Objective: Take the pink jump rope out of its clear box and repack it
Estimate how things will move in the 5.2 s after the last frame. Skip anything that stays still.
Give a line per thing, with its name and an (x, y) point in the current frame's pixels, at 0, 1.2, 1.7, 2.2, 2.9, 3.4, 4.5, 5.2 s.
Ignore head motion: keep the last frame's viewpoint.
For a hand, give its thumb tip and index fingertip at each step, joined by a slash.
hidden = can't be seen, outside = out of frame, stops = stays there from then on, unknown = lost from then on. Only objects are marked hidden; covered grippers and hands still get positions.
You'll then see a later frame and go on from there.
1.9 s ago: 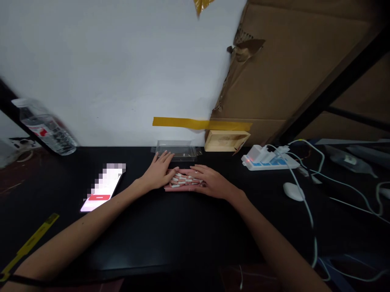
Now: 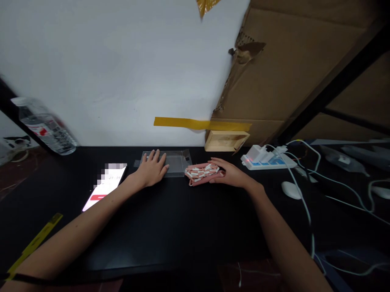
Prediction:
pink and white jump rope: (204, 173) (190, 170) (190, 171) (184, 172) (182, 171) (180, 171) (178, 168) (178, 168)
clear plastic box: (166, 163) (175, 169) (175, 168) (175, 169) (175, 170) (174, 171) (172, 168) (172, 168)
left hand: (167, 166)/(165, 155) (178, 174)/(177, 160) (176, 174)/(177, 160) (177, 176)/(178, 161) (181, 177)/(180, 162) (181, 177)/(178, 161) (183, 183)/(178, 156) (184, 182)/(178, 156)
right hand: (211, 181)/(207, 161) (197, 173)/(197, 160) (209, 184)/(206, 160) (196, 184)/(195, 163) (194, 181)/(191, 164) (202, 172)/(197, 163) (200, 174)/(198, 166) (199, 172)/(197, 171)

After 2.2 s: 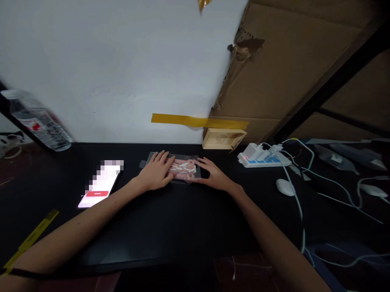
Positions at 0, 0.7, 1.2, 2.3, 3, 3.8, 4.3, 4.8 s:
pink and white jump rope: (181, 169) (179, 168) (178, 168) (175, 165) (175, 165) (176, 167) (175, 164) (171, 162)
left hand: (174, 173)/(175, 158) (178, 174)/(178, 159) (178, 174)/(176, 158) (180, 180)/(175, 153) (181, 179)/(175, 154) (181, 182)/(178, 158) (180, 178)/(176, 156) (179, 169)/(169, 156)
right hand: (193, 181)/(192, 161) (191, 178)/(188, 161) (199, 169)/(194, 160) (198, 171)/(196, 164) (196, 169)/(194, 168) (188, 184)/(188, 164) (190, 177)/(189, 162) (195, 172)/(191, 163)

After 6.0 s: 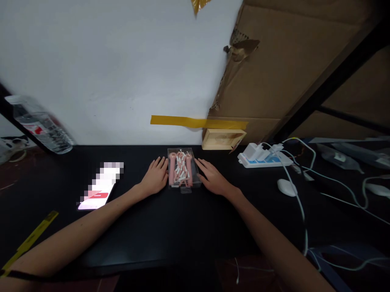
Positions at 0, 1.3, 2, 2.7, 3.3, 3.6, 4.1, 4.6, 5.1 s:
pink and white jump rope: (180, 169) (180, 169) (180, 169) (180, 169) (180, 169) (176, 172) (170, 172) (174, 171) (176, 166)
clear plastic box: (183, 168) (183, 168) (183, 168) (183, 168) (183, 168) (178, 171) (171, 172) (172, 171) (171, 166)
left hand: (166, 172)/(168, 161) (162, 174)/(166, 161) (162, 174)/(167, 162) (163, 175)/(167, 163) (163, 172)/(166, 163) (169, 171)/(169, 162) (158, 161)/(165, 157) (175, 187)/(175, 161) (174, 178)/(177, 162)
right hand: (198, 175)/(194, 160) (193, 171)/(190, 159) (194, 178)/(190, 162) (194, 174)/(190, 162) (195, 173)/(191, 164) (195, 179)/(190, 170) (196, 175)/(193, 164) (194, 179)/(188, 168) (194, 176)/(191, 160)

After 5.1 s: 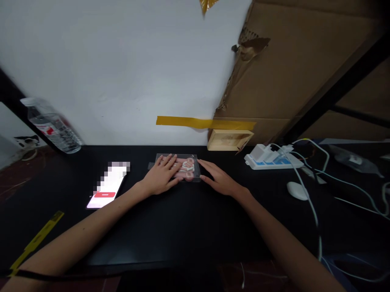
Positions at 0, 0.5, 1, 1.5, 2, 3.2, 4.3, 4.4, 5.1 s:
pink and white jump rope: (182, 167) (182, 167) (182, 167) (184, 170) (186, 172) (200, 169) (203, 168) (207, 165) (201, 175)
clear plastic box: (177, 167) (177, 167) (177, 167) (179, 170) (180, 171) (177, 168) (177, 165) (175, 162) (175, 151)
left hand: (180, 178)/(183, 163) (180, 180)/(183, 164) (179, 180)/(182, 165) (181, 183)/(184, 167) (184, 185)/(186, 167) (179, 181)/(182, 164) (180, 176)/(178, 164) (176, 171)/(176, 161) (172, 158)/(177, 151)
right hand: (201, 177)/(197, 161) (199, 183)/(198, 166) (206, 174)/(201, 159) (199, 176)/(195, 163) (198, 172)/(199, 167) (218, 169)/(214, 165) (209, 180)/(205, 161) (212, 177)/(209, 160) (209, 186)/(202, 168)

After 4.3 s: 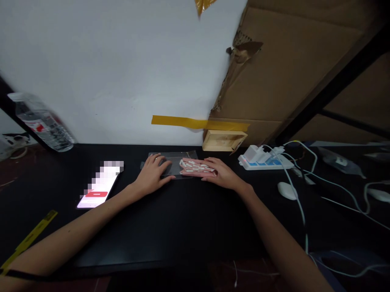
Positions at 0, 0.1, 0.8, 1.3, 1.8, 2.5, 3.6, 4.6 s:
pink and white jump rope: (197, 168) (201, 166) (195, 175) (180, 173) (182, 174) (183, 174) (185, 176) (182, 172)
clear plastic box: (171, 165) (170, 161) (170, 151) (172, 148) stops
left hand: (174, 176)/(172, 164) (170, 170)/(170, 161) (167, 158)/(172, 151) (175, 164)/(179, 159) (175, 181)/(177, 165) (175, 181)/(176, 166) (181, 187)/(183, 168) (187, 181)/(190, 178)
right hand: (203, 180)/(199, 161) (206, 177)/(203, 160) (202, 186)/(196, 168) (180, 185)/(178, 164) (188, 184)/(187, 161) (188, 188)/(189, 160) (188, 188)/(186, 164) (191, 146)/(170, 155)

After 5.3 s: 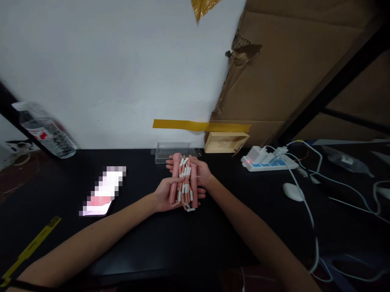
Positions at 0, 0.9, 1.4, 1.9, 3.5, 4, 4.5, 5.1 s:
pink and white jump rope: (185, 181) (186, 184) (185, 183) (185, 183) (181, 166) (181, 175) (180, 177) (179, 177)
left hand: (186, 178)/(201, 185) (184, 185)/(205, 188) (182, 184)/(203, 185) (180, 181)/(204, 184) (181, 175)/(180, 171) (185, 188)/(178, 169) (180, 185)/(182, 168) (174, 186)/(173, 166)

